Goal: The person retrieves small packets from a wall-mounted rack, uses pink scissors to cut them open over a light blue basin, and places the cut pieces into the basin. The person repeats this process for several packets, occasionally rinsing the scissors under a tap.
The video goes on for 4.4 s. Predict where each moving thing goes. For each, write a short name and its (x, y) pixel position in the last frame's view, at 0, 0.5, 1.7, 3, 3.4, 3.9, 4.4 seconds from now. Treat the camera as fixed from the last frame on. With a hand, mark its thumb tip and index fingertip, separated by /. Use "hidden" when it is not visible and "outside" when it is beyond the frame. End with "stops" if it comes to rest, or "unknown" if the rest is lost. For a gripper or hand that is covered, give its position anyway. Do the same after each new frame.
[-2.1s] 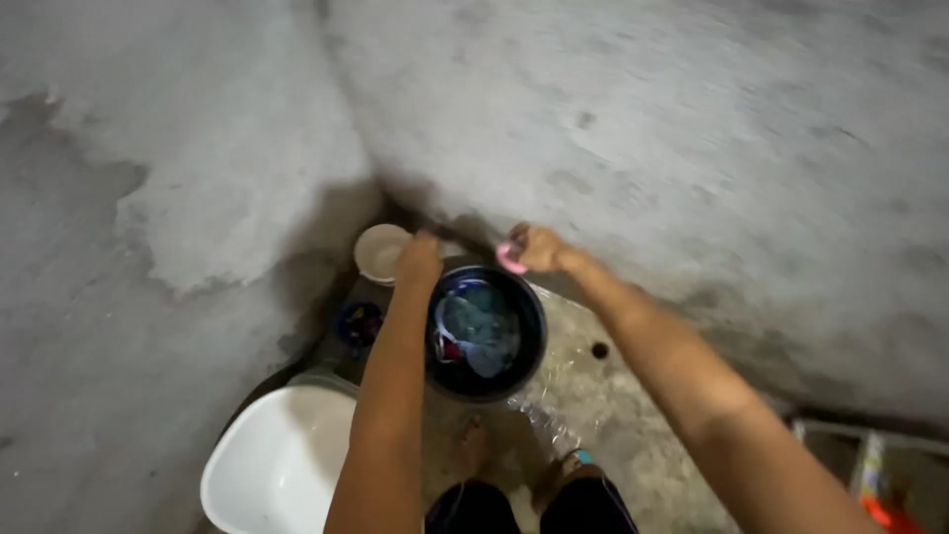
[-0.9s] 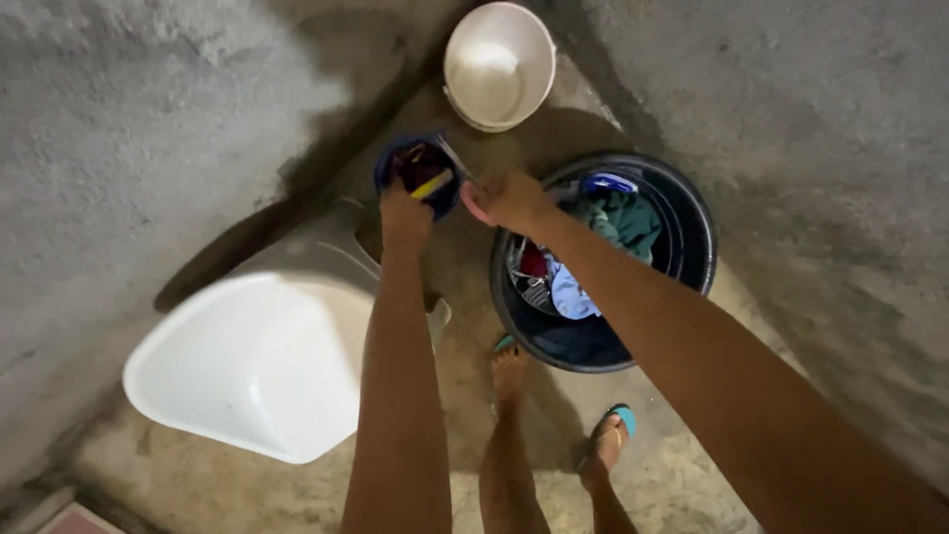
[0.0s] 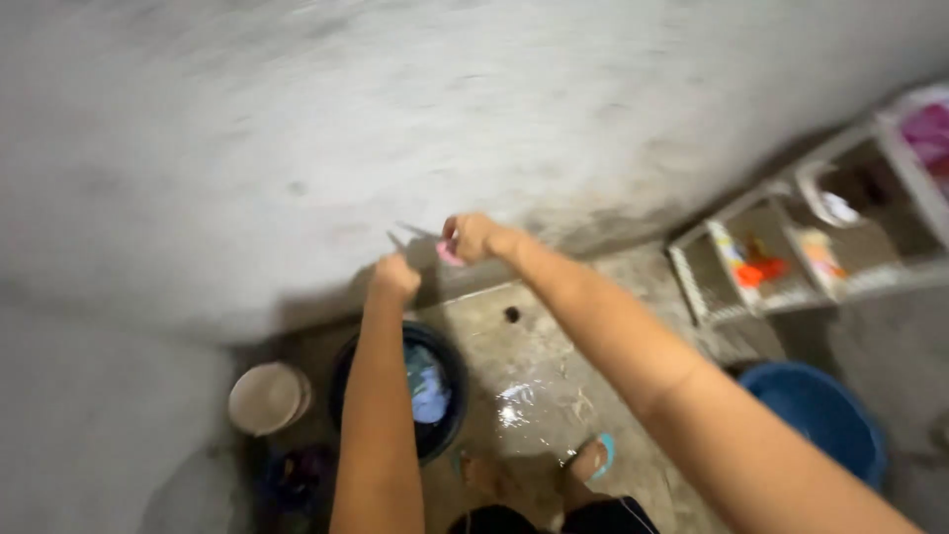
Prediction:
pink-handled scissors: (439, 245) (819, 188) outside outside outside outside outside
left hand: (406, 272)/(402, 270) (646, 169)/(650, 154) (817, 192)/(843, 196) (844, 450)/(846, 457) (855, 488)/(872, 506) (854, 464)/(881, 483) (907, 346)/(918, 353)
right hand: (444, 254)/(447, 244) (723, 177)/(726, 174) (931, 234)/(933, 232) outside outside outside outside

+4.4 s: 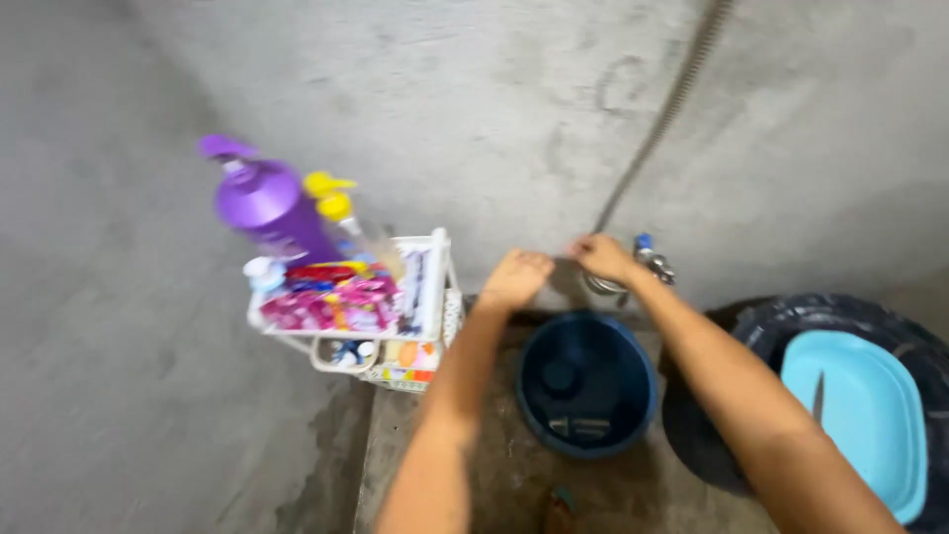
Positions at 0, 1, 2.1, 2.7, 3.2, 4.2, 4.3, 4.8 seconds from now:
left hand: (542, 277)/(551, 270) (370, 279)/(372, 265) (360, 283)/(373, 258) (318, 291)/(332, 267) (324, 293)/(333, 268) (278, 314)/(289, 280) stops
right hand: (568, 250)/(569, 253) (411, 263)/(417, 250) (409, 282)/(401, 264) (399, 258)/(405, 251) (350, 264)/(352, 263) (333, 257)/(348, 261) (333, 258)/(346, 261) (336, 274)/(349, 269)

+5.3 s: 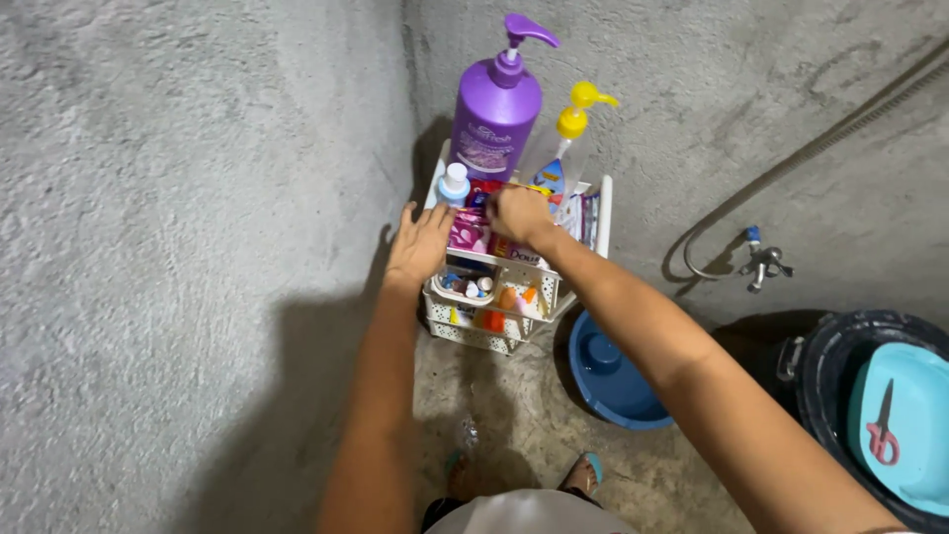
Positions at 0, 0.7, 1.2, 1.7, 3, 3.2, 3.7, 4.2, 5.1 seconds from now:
white and blue Dove sachets: hidden (582, 210) (582, 210) (582, 210) (576, 222) (578, 221) (608, 177) (614, 188) (551, 181)
left hand: (440, 243)/(454, 209) (560, 245)/(571, 219) (562, 248)/(580, 227) (563, 257)/(568, 232) (540, 259)/(544, 253) (542, 257)/(545, 250) (589, 184)/(573, 186) (604, 188)/(582, 177) (546, 179)/(534, 170)
right hand: (486, 215)/(500, 210) (569, 250)/(581, 222) (565, 251)/(580, 224) (574, 229)/(586, 207) (565, 243)/(577, 232) (561, 238)/(577, 230) (621, 191)/(618, 179) (613, 195)/(616, 192) (598, 172)/(579, 192)

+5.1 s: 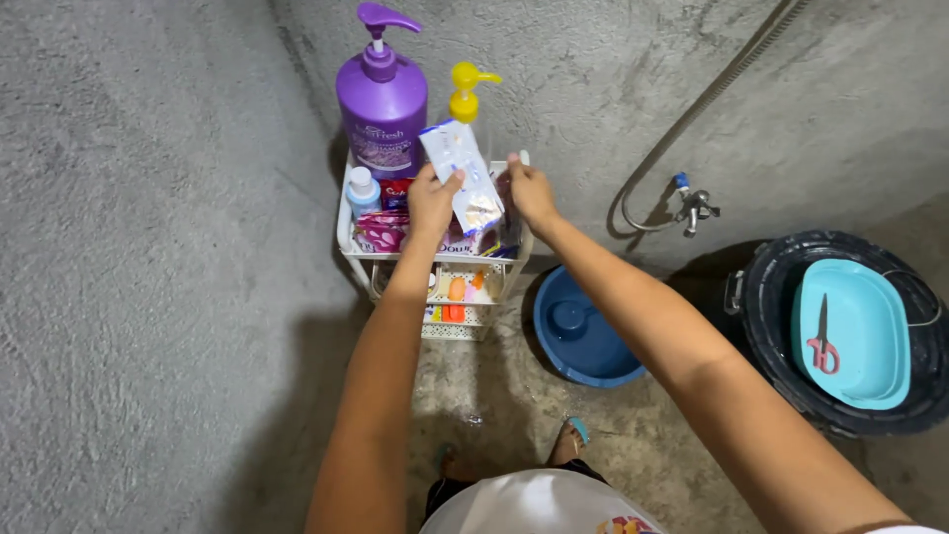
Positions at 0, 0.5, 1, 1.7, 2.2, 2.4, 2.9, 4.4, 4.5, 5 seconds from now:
pink-handled scissors: (821, 337) (821, 337) (821, 337) (765, 377) (776, 395) (784, 380) (893, 373) outside stops
white and blue Dove sachets: (463, 175) (495, 186) (623, 227) (792, 337) (804, 330) (842, 331) (886, 321) (869, 360) (862, 358) (854, 357)
left hand: (463, 172)/(452, 163) (503, 182)/(487, 177) (640, 237)/(613, 229) (793, 337)/(778, 335) (814, 335)/(785, 318) (851, 332)/(830, 326) (884, 317)/(866, 310) (871, 365)/(850, 356) (864, 363)/(847, 352) (858, 365)/(842, 358)
right hand: (514, 156)/(501, 179) (509, 204)/(509, 204) (646, 236)/(644, 223) (751, 386)/(757, 389) (743, 394)/(739, 414) (761, 384)/(767, 378) (859, 376)/(866, 353) outside/(918, 438) outside/(914, 435) outside/(916, 435)

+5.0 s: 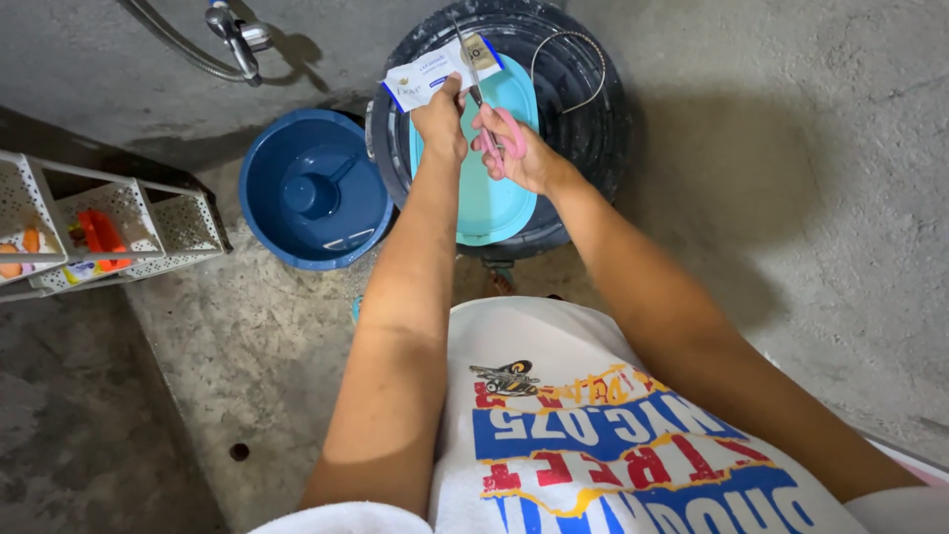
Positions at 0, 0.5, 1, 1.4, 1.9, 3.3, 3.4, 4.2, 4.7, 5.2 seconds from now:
pink-handled scissors: (482, 104) (480, 109) (472, 116) (470, 120) (471, 121) (478, 122) (482, 112) (493, 118) (480, 124) (464, 138)
white and blue Dove sachets: (440, 73) (443, 77) (438, 84) (437, 83) (439, 86) (441, 103) (449, 103) (441, 87) (416, 57) (412, 79)
left hand: (457, 77)/(448, 77) (458, 84)/(447, 80) (452, 90)/(447, 93) (451, 91)/(443, 89) (454, 95)/(445, 91) (471, 108)/(459, 118) (477, 112)/(461, 122) (458, 103)/(445, 102) (418, 94)/(420, 81) (408, 93)/(385, 92)
right hand: (485, 104)/(476, 128) (487, 111)/(477, 134) (479, 117)/(468, 139) (479, 122)/(467, 141) (471, 130)/(469, 144) (475, 119)/(473, 143) (478, 110)/(476, 136) (488, 108)/(486, 132) (481, 129)/(477, 141) (471, 141)/(463, 155)

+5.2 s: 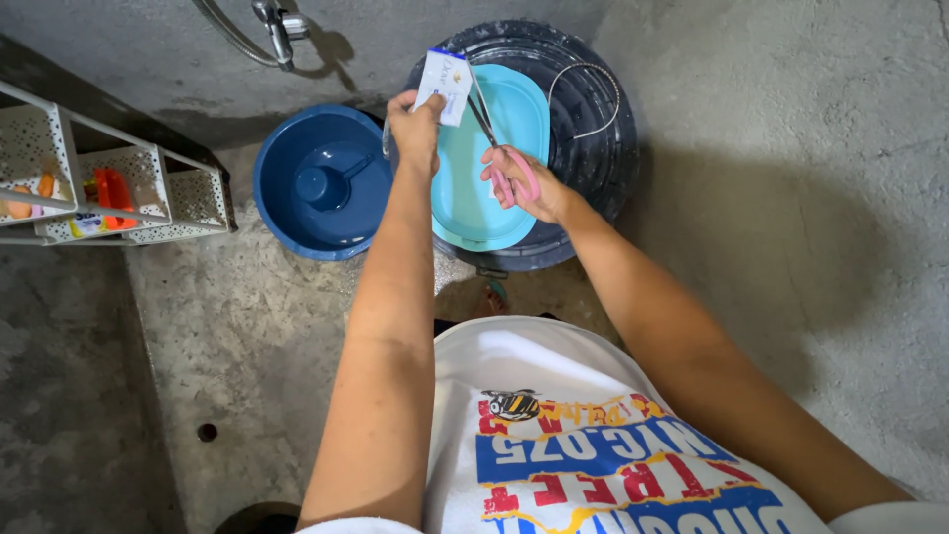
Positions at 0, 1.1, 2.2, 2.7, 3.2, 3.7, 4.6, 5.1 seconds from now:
pink-handled scissors: (494, 144) (491, 149) (493, 153) (495, 151) (497, 153) (494, 157) (496, 175) (388, 172)
white and blue Dove sachets: (445, 86) (471, 98) (474, 107) (482, 115) (486, 127) (474, 134) (462, 161) (365, 180)
left hand: (439, 98)/(417, 95) (456, 109)/(447, 90) (460, 118)/(452, 100) (471, 125)/(461, 104) (476, 132)/(468, 114) (477, 135)/(470, 116) (462, 150)/(454, 148) (356, 169)/(353, 170)
right hand: (497, 150)/(485, 163) (498, 154)/(483, 168) (497, 157)/(482, 173) (493, 155)/(485, 169) (490, 161)/(488, 171) (483, 161)/(486, 173) (478, 175)/(483, 190) (366, 188)/(381, 189)

